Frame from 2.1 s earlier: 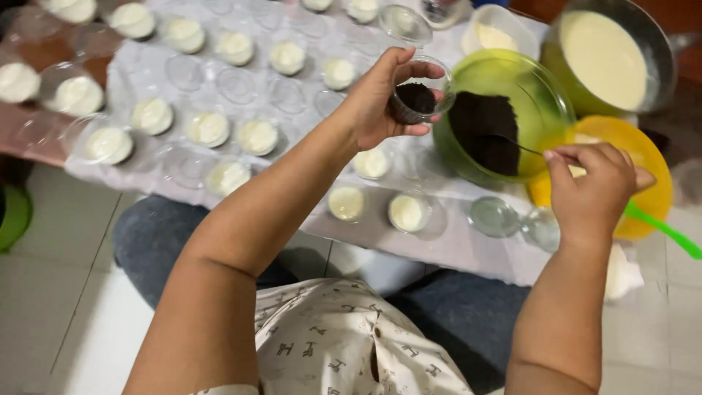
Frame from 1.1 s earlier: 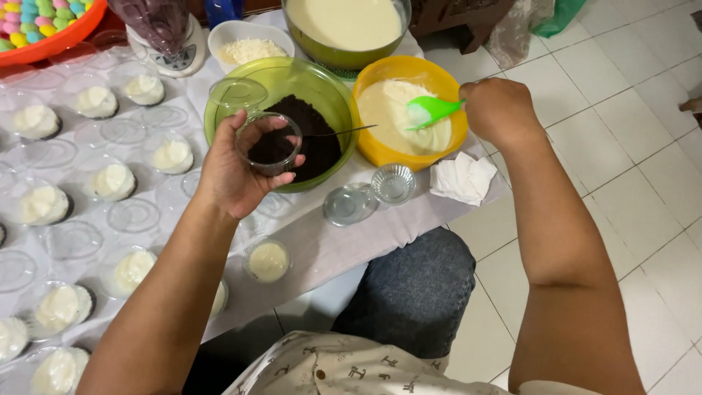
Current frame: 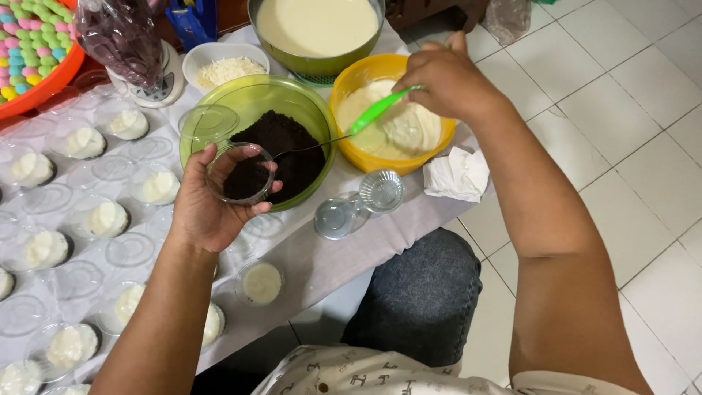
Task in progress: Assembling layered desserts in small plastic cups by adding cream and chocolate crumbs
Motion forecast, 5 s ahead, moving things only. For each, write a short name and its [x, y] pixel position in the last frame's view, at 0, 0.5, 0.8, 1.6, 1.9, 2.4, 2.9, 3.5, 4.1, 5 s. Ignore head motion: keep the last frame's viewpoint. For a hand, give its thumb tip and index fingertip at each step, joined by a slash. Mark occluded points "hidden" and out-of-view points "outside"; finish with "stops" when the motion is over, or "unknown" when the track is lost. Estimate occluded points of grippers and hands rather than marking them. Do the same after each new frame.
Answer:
clear plastic cup with hinged lid: [244, 174] [245, 176] [247, 178] [349, 93] [360, 88] [393, 88] [393, 80] [389, 78] [388, 90] [384, 78]
green plastic ladle: [386, 104] [389, 119] [397, 118] [470, 89] [470, 95] [497, 40] [464, 25] [455, 25] [460, 21] [466, 29]
left hand: [208, 147]/[253, 149] [211, 149]/[256, 151] [211, 146]/[254, 154] [322, 57]/[354, 71] [334, 53]/[364, 68] [366, 47]/[399, 68] [368, 50]/[394, 53] [364, 53]/[391, 50] [369, 70]/[392, 69] [357, 42]/[379, 57]
right hand: [408, 100]/[400, 92] [408, 107]/[404, 116] [417, 110]/[411, 112] [497, 92]/[490, 94] [496, 97]/[491, 100] [530, 41]/[525, 40] [495, 14]/[486, 10] [484, 16]/[481, 10] [491, 16]/[491, 8] [495, 41]/[485, 34]

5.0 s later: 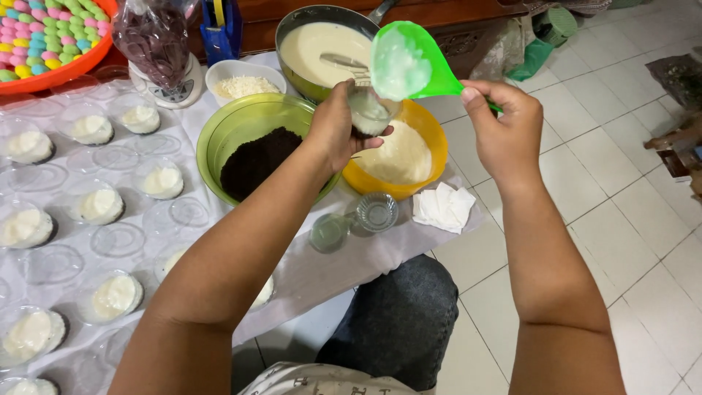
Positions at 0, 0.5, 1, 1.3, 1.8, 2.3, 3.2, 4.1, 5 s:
clear plastic cup with hinged lid: [372, 111] [352, 99] [284, 123] [255, 140] [168, 126] [207, 136] [176, 138] stops
clear plastic cup with hinged lid: [377, 211] [377, 211] [377, 211] [377, 211] [377, 211] [377, 211] [377, 211] [352, 199] [298, 131]
green plastic ladle: [444, 80] [469, 84] [402, 156] [386, 166] stops
left hand: [352, 77]/[370, 93] [328, 77]/[355, 83] [257, 99]/[287, 103] [227, 113]/[256, 111] [119, 113]/[170, 112] [77, 136]/[126, 135] [118, 143]/[155, 150] [115, 152]/[146, 152] [208, 158]/[204, 135]
right hand: [466, 94]/[459, 87] [496, 105]/[491, 100] [410, 146]/[418, 138] [255, 184]/[252, 103] [181, 151]/[148, 90] [204, 144]/[200, 107] [279, 200]/[276, 182] [359, 220]/[356, 217] [298, 140]/[303, 133]

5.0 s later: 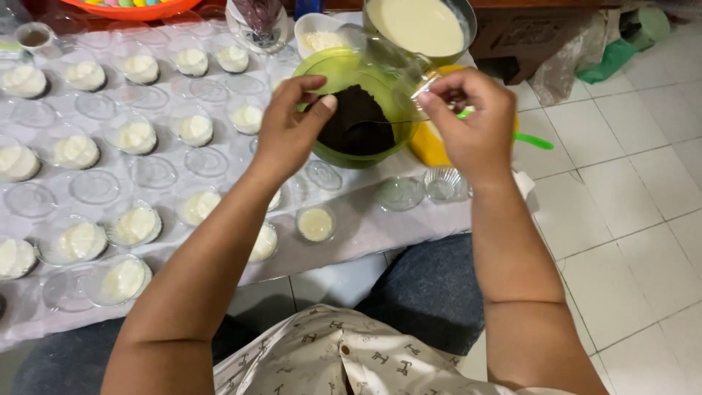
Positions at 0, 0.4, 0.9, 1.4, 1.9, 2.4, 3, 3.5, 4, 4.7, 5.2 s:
clear plastic cup with hinged lid: [430, 88] [287, 92] [223, 86] [214, 87] [217, 87] [216, 86] [159, 95] [112, 99] [90, 101] [73, 95] [176, 95]
white plastic tub of grated cheese: [325, 36] [325, 36] [328, 41] [327, 41] [328, 20] outside outside outside outside outside outside
left hand: [329, 104]/[325, 83] [265, 58]/[283, 56] [189, 50]/[227, 61] [180, 52]/[221, 66] [183, 53]/[221, 68] [179, 57]/[223, 69] [120, 63]/[171, 70] [80, 71]/[130, 77] [55, 72]/[115, 81] [30, 65]/[101, 75] [145, 59]/[192, 78]
right hand: [422, 98]/[431, 91] [285, 111]/[275, 93] [331, 64]/[329, 6] [333, 67]/[328, 11] [334, 42]/outside outside outside outside outside outside [266, 20]/outside

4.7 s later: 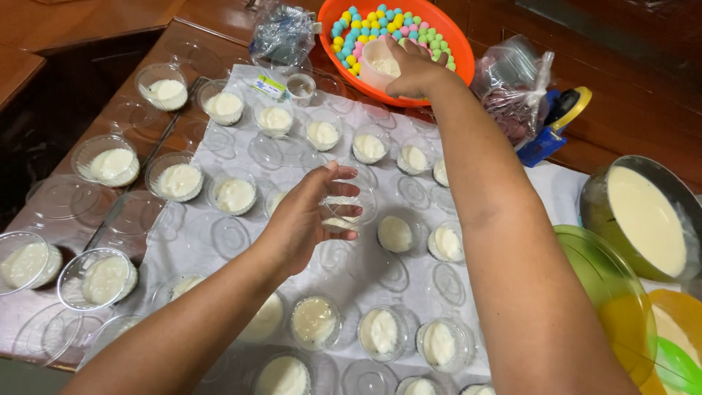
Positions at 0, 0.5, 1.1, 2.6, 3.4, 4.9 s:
clear plastic cup with hinged lid: [347, 202] [420, 224] [511, 276] [504, 265] [555, 278] [574, 293]
metal spoon: [556, 301] [556, 301] [561, 293] [557, 291] [669, 298] [612, 317]
left hand: [329, 166]/[356, 174] [416, 188]/[426, 200] [519, 239]/[516, 247] [508, 230]/[509, 238] [563, 245]/[564, 252] [555, 262]/[578, 255]
right hand: [397, 95]/[389, 38] [531, 184]/[515, 143] [588, 309]/[584, 306] [575, 303]/[566, 295] outside [667, 348]/[651, 330]

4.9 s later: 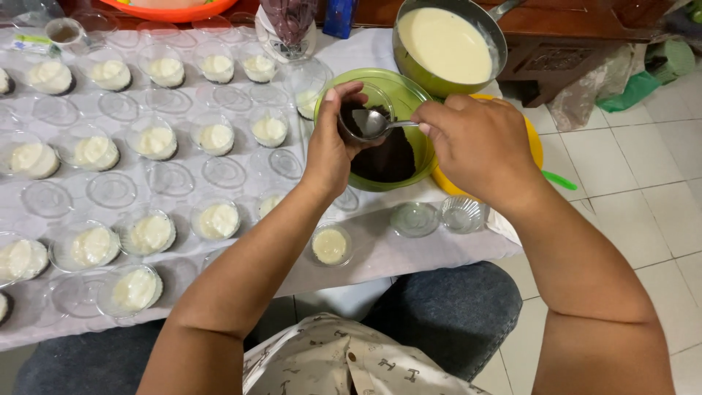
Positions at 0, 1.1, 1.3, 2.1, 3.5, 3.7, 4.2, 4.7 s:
clear plastic cup with hinged lid: [365, 116] [365, 150] [355, 137] [354, 125] [358, 127] [361, 127] [361, 130] [382, 125]
green plastic ladle: [554, 179] [554, 179] [554, 179] [499, 155] [484, 130] [468, 142] [479, 138] [510, 132]
metal spoon: [398, 124] [395, 124] [403, 114] [437, 144] stops
left hand: [332, 91]/[360, 83] [355, 106]/[378, 130] [330, 99]/[366, 110] [328, 83]/[365, 103] [334, 96]/[371, 106] [336, 95]/[374, 105] [334, 99]/[373, 109] [359, 91]/[394, 105]
right hand: [426, 125]/[423, 121] [425, 107]/[418, 111] [442, 102]/[432, 103] [514, 142]/[511, 137] [504, 134]/[501, 131] [487, 142]/[486, 145] [499, 145]/[499, 144] [535, 146]/[531, 141]

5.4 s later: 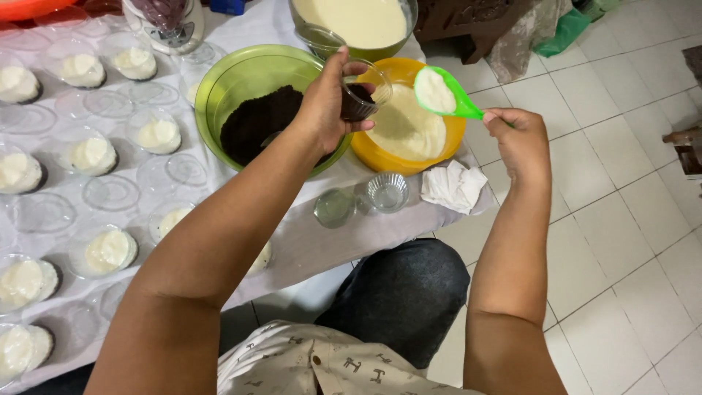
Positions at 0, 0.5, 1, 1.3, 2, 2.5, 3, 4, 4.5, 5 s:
clear plastic cup with hinged lid: [361, 91] [398, 89] [389, 92] [391, 94] [389, 91] [401, 97] [402, 99] [404, 96] [407, 104] [351, 97]
green plastic ladle: [463, 105] [471, 55] [468, 59] [463, 57] [468, 62] [467, 64] [467, 69] [473, 65] [469, 74] [445, 124]
left hand: [340, 50]/[368, 66] [375, 42]/[406, 61] [365, 45]/[401, 66] [360, 53]/[395, 75] [361, 45]/[391, 59] [370, 57]/[408, 78] [373, 57]/[406, 74] [373, 54]/[403, 74] [379, 61]/[415, 87] [316, 54]/[363, 77]
right hand: [489, 120]/[484, 114] [495, 66]/[498, 51] [491, 73]/[495, 57] [486, 65]/[489, 54] [489, 83]/[497, 63] [496, 88]/[492, 80] [496, 91]/[494, 79] [495, 89]/[499, 72] [498, 100]/[495, 92] [470, 134]/[472, 134]

